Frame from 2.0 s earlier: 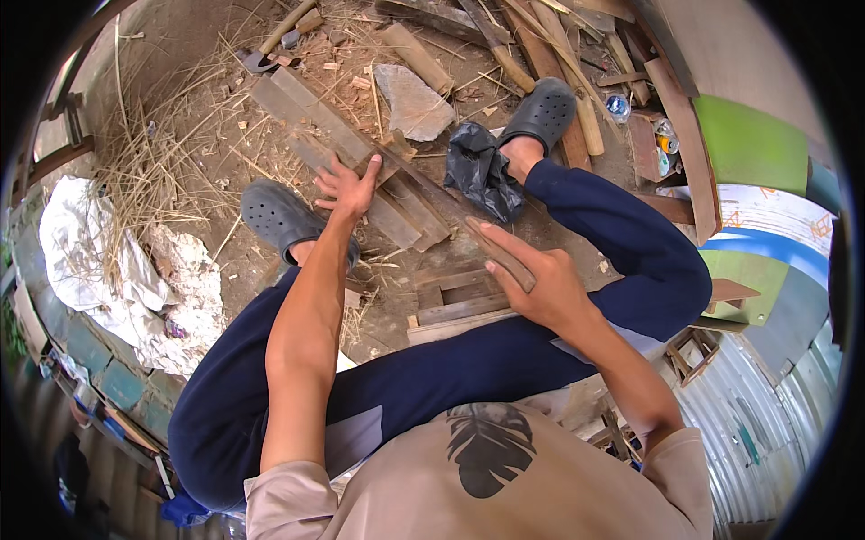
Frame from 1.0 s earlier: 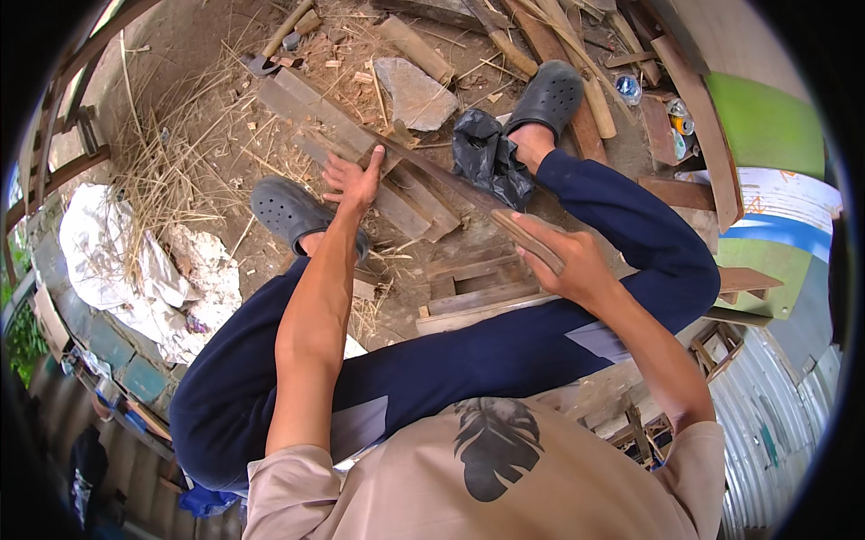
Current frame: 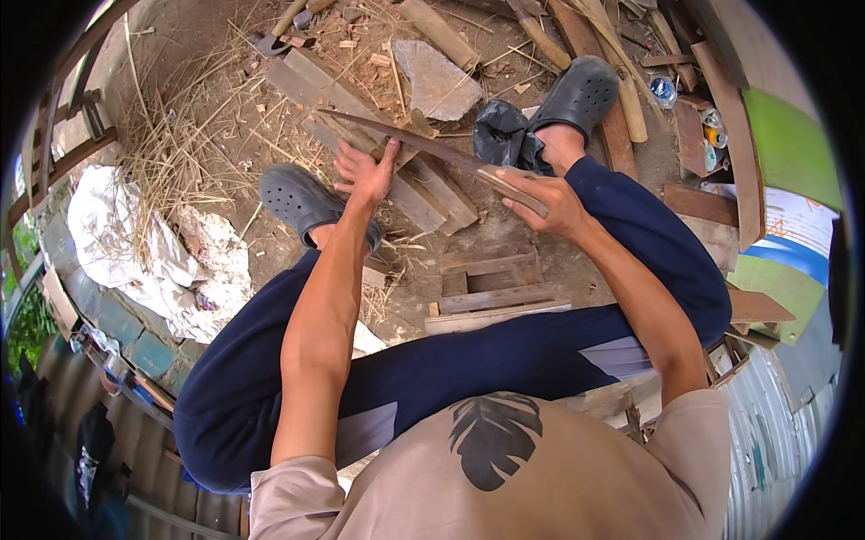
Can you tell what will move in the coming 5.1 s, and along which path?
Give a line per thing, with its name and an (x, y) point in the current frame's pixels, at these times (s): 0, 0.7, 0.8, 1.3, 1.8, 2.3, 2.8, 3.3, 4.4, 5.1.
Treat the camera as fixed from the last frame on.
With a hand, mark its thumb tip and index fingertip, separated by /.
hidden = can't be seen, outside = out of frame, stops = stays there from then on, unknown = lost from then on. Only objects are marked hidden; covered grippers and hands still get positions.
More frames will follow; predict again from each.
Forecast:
hand saw with wooden handle: (446, 154) (440, 154) (440, 150) (443, 148) (452, 152) (446, 152) (429, 145) (415, 141) stops
right hand: (510, 205)/(499, 172) (513, 207)/(495, 174) (504, 196)/(490, 164) (514, 189)/(504, 166) (520, 194)/(511, 172) (515, 197)/(506, 176) (493, 188)/(483, 165) (470, 178)/(462, 156) (484, 183)/(476, 159) (481, 172)/(473, 149)

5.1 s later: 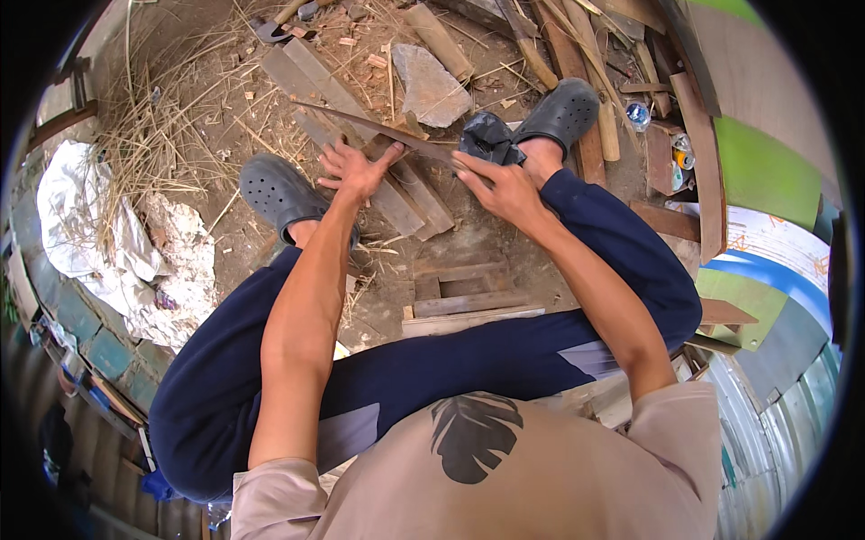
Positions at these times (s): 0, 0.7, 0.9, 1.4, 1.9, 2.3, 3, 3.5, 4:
hand saw with wooden handle: (408, 140) (430, 157) (413, 143) (393, 136) (395, 134) (424, 146) (385, 131) (506, 153) (514, 151)
narrow brown wooden plank: hidden (382, 148) (382, 143) (380, 143) (380, 143) (381, 141) (381, 143) (340, 182) (340, 182)
right hand: (466, 178)/(459, 156) (490, 198)/(486, 175) (466, 181)/(466, 165) (452, 178)/(451, 156) (452, 175)/(452, 155) (474, 185)/(473, 165) (434, 167)/(438, 148) (551, 247)/(553, 214) (547, 243)/(551, 197)

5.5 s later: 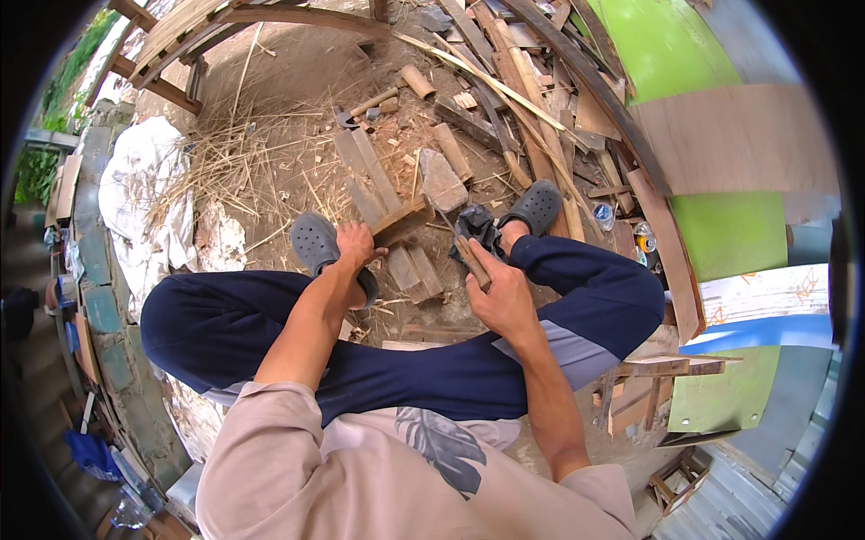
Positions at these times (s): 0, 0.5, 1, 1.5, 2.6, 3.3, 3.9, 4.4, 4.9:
hand saw with wooden handle: (454, 234) (428, 235) (435, 241) (427, 250) (413, 243) (406, 203) (409, 213) (404, 204) (408, 213)
narrow brown wooden plank: (385, 221) (385, 213) (397, 210) (405, 207) (402, 206) (412, 193) stops
left hand: (386, 254)/(362, 227) (393, 234)/(366, 229) (410, 216)/(385, 210) (400, 206)/(392, 212) (400, 201)/(391, 210) (398, 205)/(392, 211) stops
right hand: (472, 281)/(475, 244) (446, 287)/(444, 245) (457, 295)/(456, 260) (440, 322)/(444, 284) (422, 321)/(417, 263) (412, 262)/(409, 213) (410, 284)/(407, 230) (405, 275)/(403, 226) (411, 274)/(408, 226)

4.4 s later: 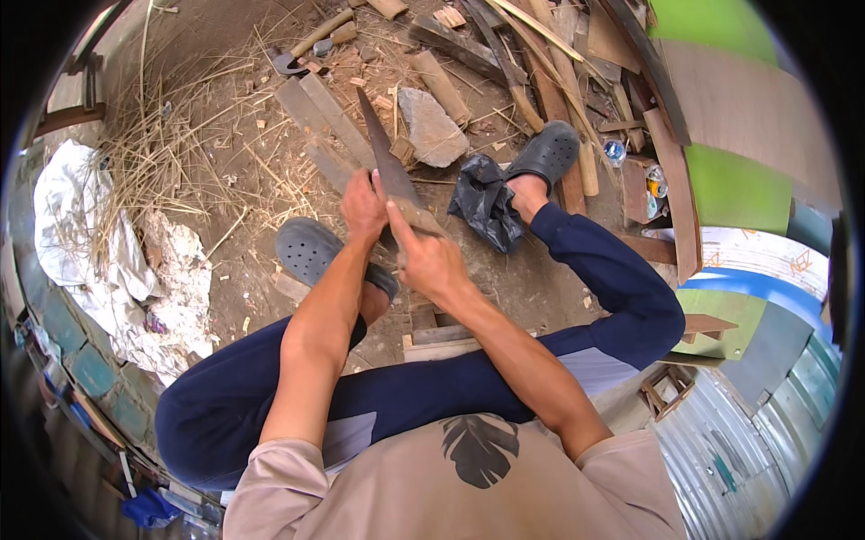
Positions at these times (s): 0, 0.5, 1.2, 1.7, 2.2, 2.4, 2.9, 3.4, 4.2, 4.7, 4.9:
hand saw with wooden handle: (395, 180) (404, 195) (402, 203) (375, 147) (403, 204) (434, 240) (395, 185) (378, 162) (479, 224) (542, 233) (552, 230)
narrow brown wooden plank: (400, 155) (395, 154) (400, 163) (399, 155) (400, 161) (398, 162) (382, 151) (386, 150) (374, 180) (356, 188) (331, 186)
left hand: (379, 173)/(371, 178) (377, 175)/(370, 180) (379, 178)/(373, 183) (377, 175)/(372, 178) (376, 178)/(370, 183) (378, 177)/(372, 181) (364, 170)/(362, 177) (369, 171)/(365, 178) (360, 170)/(354, 175) (365, 213)/(342, 206) (351, 211)/(321, 204)
right hand: (412, 269)/(400, 212) (421, 271)/(409, 216) (418, 293)/(407, 236) (409, 228)/(395, 178) (423, 284)/(410, 233) (463, 329)/(452, 279) (435, 264)/(414, 212) (425, 227)/(402, 185) (514, 312)/(515, 260) (537, 302)/(560, 239) (542, 301)/(564, 243)

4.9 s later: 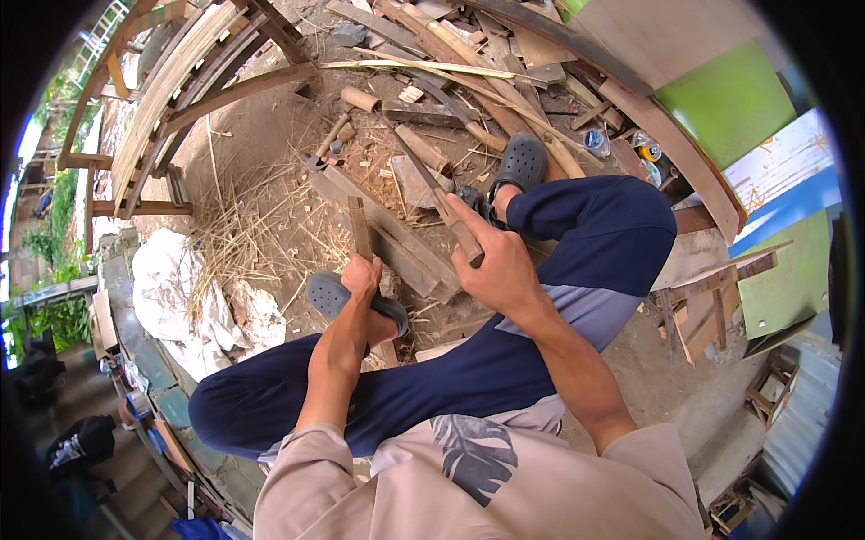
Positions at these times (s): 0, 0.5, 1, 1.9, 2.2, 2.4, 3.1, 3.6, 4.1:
hand saw with wooden handle: (435, 189) (436, 210) (423, 227) (411, 240) (397, 215) (401, 226) (403, 215) (417, 228) (400, 215)
narrow brown wooden plank: (362, 243) (389, 232) (395, 228) (399, 232) (400, 230) (402, 232) (409, 237) (407, 242) (401, 241)
left hand: (381, 259)/(359, 258) (401, 252)/(370, 233) (407, 242)/(375, 229) (411, 250)/(381, 229) (412, 253)/(384, 230) unknown
right hand: (465, 252)/(456, 196) (459, 260)/(452, 209) (448, 260)/(442, 224) (429, 275)/(421, 233) (418, 247)/(411, 216) (421, 262)/(416, 228) (422, 251)/(417, 218) (440, 261)/(430, 227) (422, 254)/(416, 220)

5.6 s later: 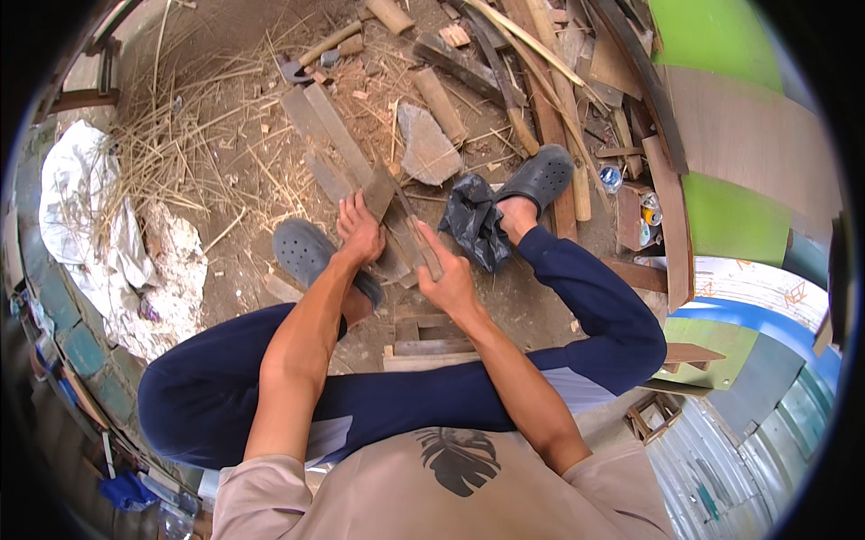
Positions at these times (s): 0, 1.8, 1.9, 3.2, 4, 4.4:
hand saw with wooden handle: (409, 216) (391, 199) (391, 200) (403, 200) (396, 176) (399, 186)
narrow brown wooden plank: (376, 197) (354, 189) (354, 188) (375, 172) (381, 181) (384, 185)
left hand: (381, 225)/(356, 187) (364, 230)/(330, 185) (364, 228)/(330, 182) (382, 197)/(357, 153) unknown
right hand: (431, 275)/(428, 228) (404, 238)/(399, 197) (405, 238)/(400, 196) (423, 244)/(417, 195) (409, 221)/(405, 176) (412, 237)/(413, 187)

